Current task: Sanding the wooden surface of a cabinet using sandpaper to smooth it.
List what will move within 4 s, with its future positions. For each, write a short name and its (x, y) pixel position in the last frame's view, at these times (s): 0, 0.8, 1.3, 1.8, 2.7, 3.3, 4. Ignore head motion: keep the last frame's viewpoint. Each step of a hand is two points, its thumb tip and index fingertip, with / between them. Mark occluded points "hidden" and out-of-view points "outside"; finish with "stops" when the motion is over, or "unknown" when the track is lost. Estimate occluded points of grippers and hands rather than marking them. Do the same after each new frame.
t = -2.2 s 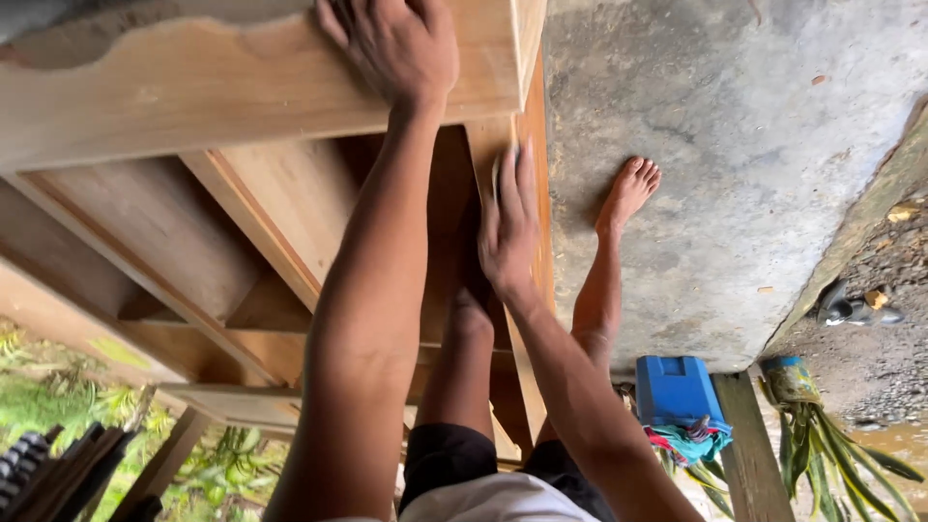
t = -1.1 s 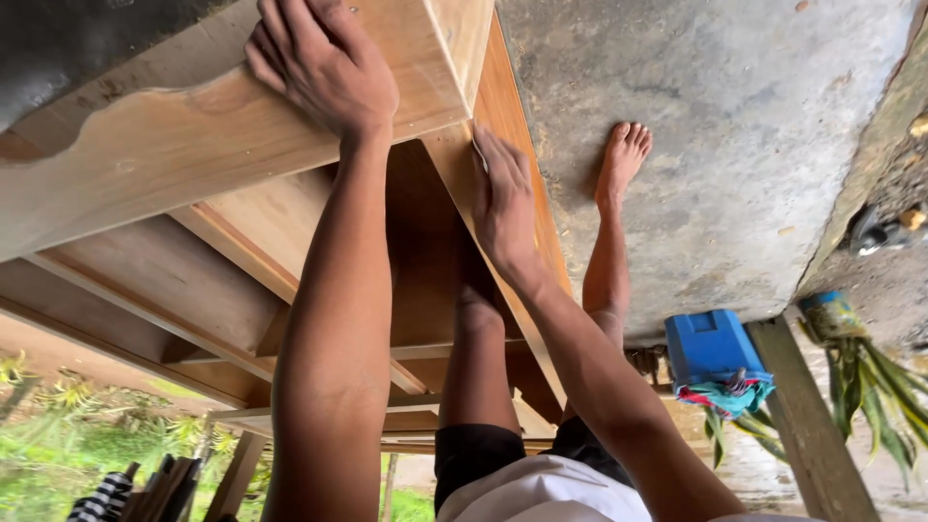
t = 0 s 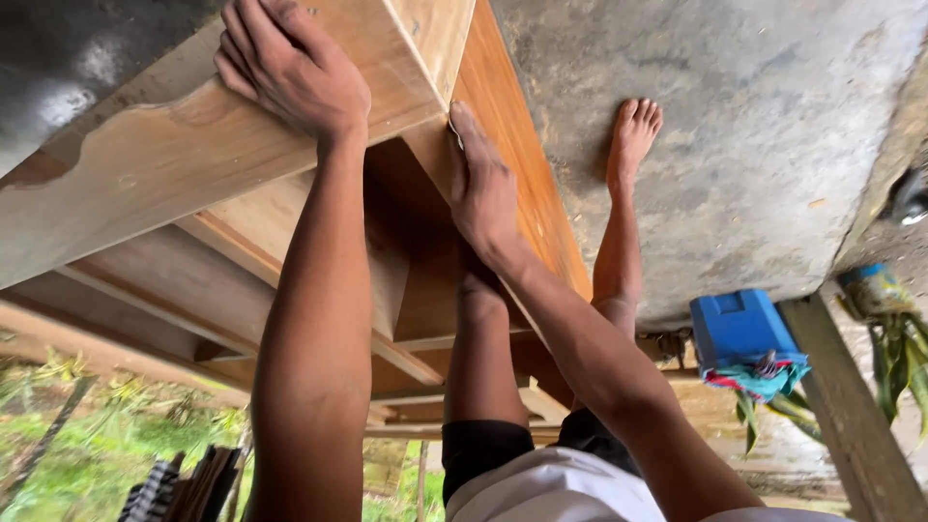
dark gray piece of sandpaper: (457, 135) (478, 190) hidden hidden (498, 183) (537, 243) (572, 294)
left hand: (271, 7)/outside outside outside outside (276, 14)/(296, 7) (292, 8)/outside (357, 23)/outside
right hand: (462, 161)/(457, 122) (462, 202)/(480, 161) (479, 219)/(491, 179) (502, 257)/(518, 216) (448, 208)/(480, 153) (498, 265)/(532, 211) (566, 306)/(561, 277)

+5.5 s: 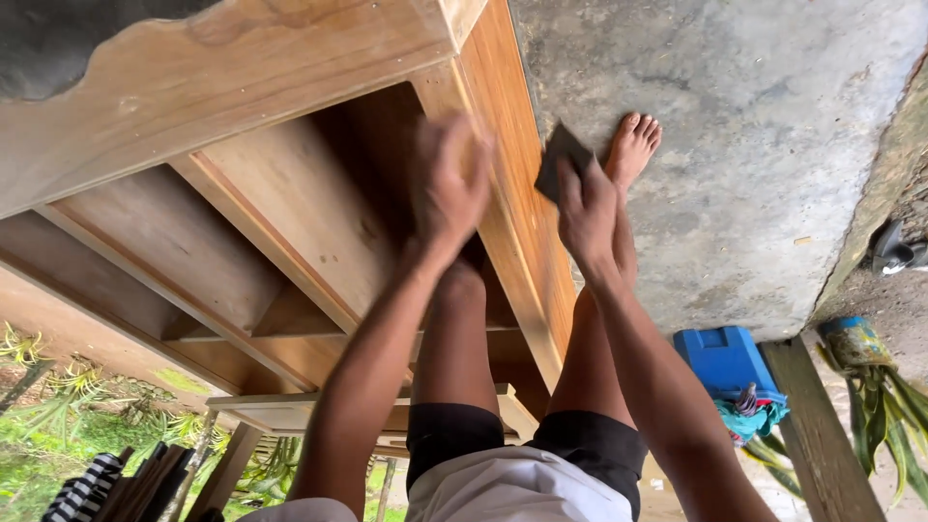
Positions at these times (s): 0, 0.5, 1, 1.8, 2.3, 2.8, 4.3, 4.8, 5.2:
dark gray piece of sandpaper: (563, 162) (469, 73) (457, 54) hidden hidden hidden (483, 88) (470, 58) hidden
left hand: (483, 134)/(478, 125) outside outside outside outside outside outside outside outside
right hand: (560, 158)/(559, 165) (469, 95)/(469, 62) (442, 45)/(452, 11) (450, 194)/(514, 153) (408, 140)/(466, 67) (417, 112)/(465, 50) (415, 93)/(467, 43) (420, 73)/(476, 33) (421, 111)/(497, 81)

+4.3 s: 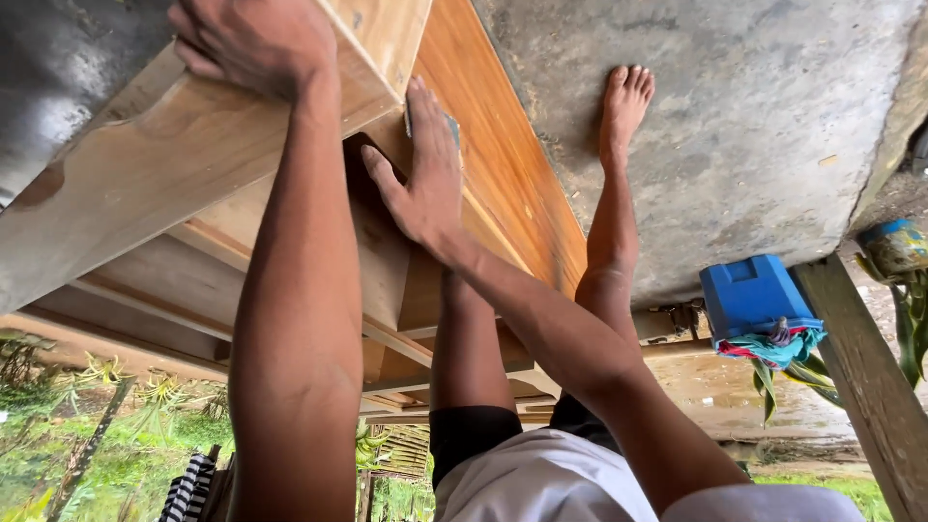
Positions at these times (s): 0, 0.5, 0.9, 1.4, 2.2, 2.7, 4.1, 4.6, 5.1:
dark gray piece of sandpaper: (439, 128) (420, 96) hidden hidden (496, 196) (498, 186) hidden hidden hidden
right hand: (371, 151)/(413, 84) (370, 130)/(423, 63) (381, 166)/(456, 103) (363, 161)/(386, 49) (500, 187)/(492, 165) (494, 179)/(496, 162) (457, 184)/(463, 140) (455, 227)/(479, 176) (487, 258)/(505, 213)

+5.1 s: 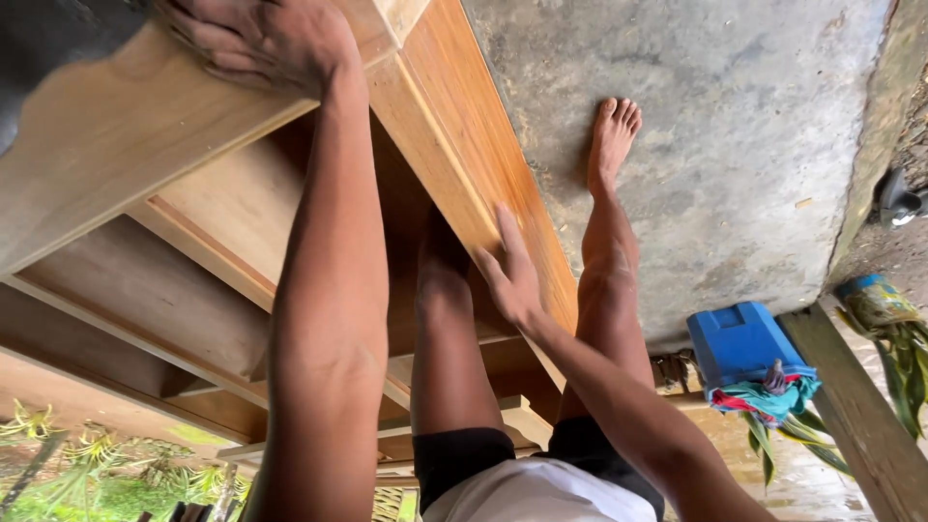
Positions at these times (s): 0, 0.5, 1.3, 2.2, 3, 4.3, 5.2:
dark gray piece of sandpaper: hidden (508, 228) (446, 75) (471, 171) hidden hidden (506, 205)
right hand: (477, 241)/(497, 199) (477, 248)/(496, 196) (369, 95)/(415, 40) (467, 177)/(473, 149) (406, 49)/(400, 35) (430, 86)/(423, 120) (495, 189)/(506, 181)

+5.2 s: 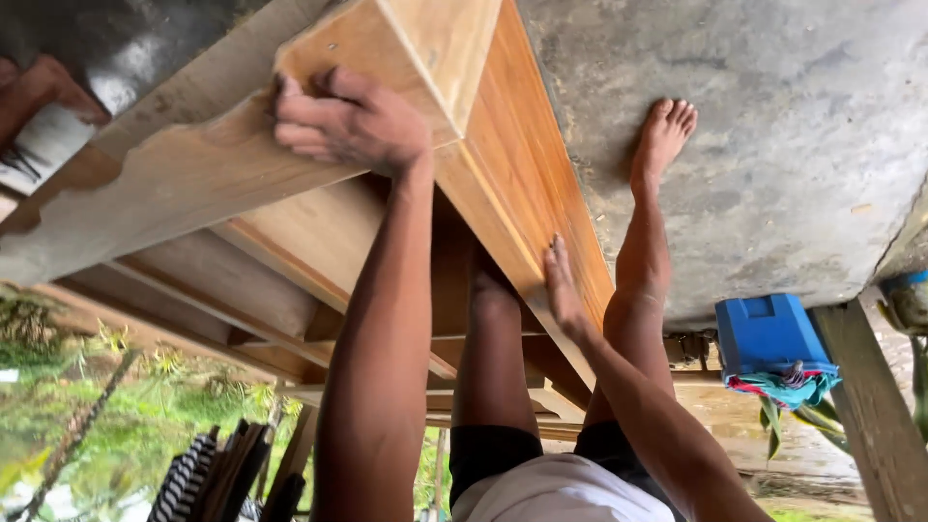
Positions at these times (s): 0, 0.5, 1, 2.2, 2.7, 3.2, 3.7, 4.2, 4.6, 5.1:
dark gray piece of sandpaper: (552, 254) (572, 296) (567, 289) (497, 185) (479, 163) (497, 162) (648, 314) (683, 319) (654, 288) (508, 149)
left hand: (339, 82)/(299, 76) (326, 78)/(291, 80) (321, 73)/(290, 74) (322, 80)/(289, 83) (327, 69)/(284, 67) (329, 79)/(288, 75) (505, 217)/(512, 158) (557, 311)/(548, 268) (518, 249)/(506, 207) (451, 31)/outside
right hand: (544, 245)/(554, 224) (530, 309)/(563, 269) (525, 302)/(558, 260) (441, 223)/(487, 153) (439, 217)/(476, 151) (436, 198)/(473, 121) (644, 310)/(636, 290) (684, 307)/(683, 309) (655, 273)/(651, 277) (511, 161)/(511, 136)

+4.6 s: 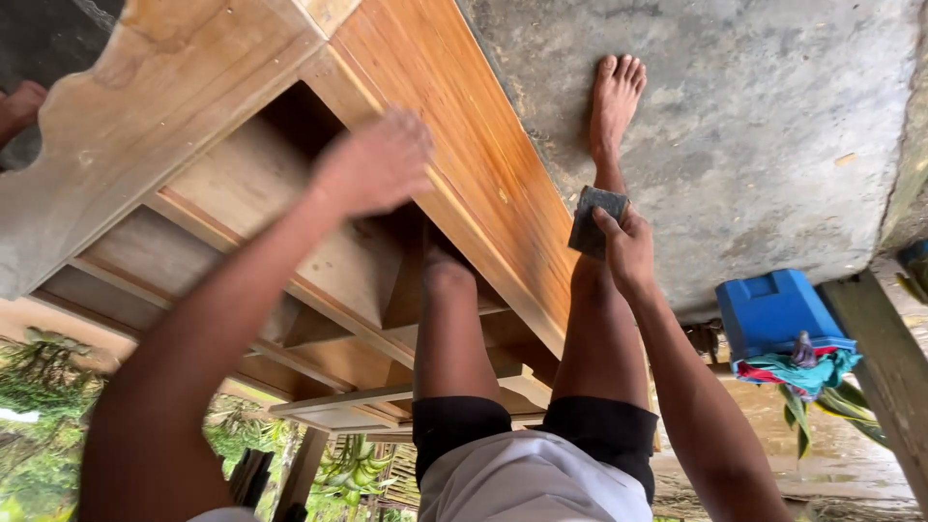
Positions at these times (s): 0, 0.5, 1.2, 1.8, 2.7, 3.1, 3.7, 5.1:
dark gray piece of sandpaper: (596, 222) (427, 88) (396, 10) (418, 29) outside outside (457, 65) (426, 46)
left hand: (437, 182)/(423, 141) outside outside outside outside outside outside outside
right hand: (597, 208)/(595, 215) (424, 93)/(430, 75) (396, 10)/outside (449, 14)/(434, 7) (505, 59)/(508, 52) outside (450, 68)/(458, 55) (424, 45)/(426, 35)

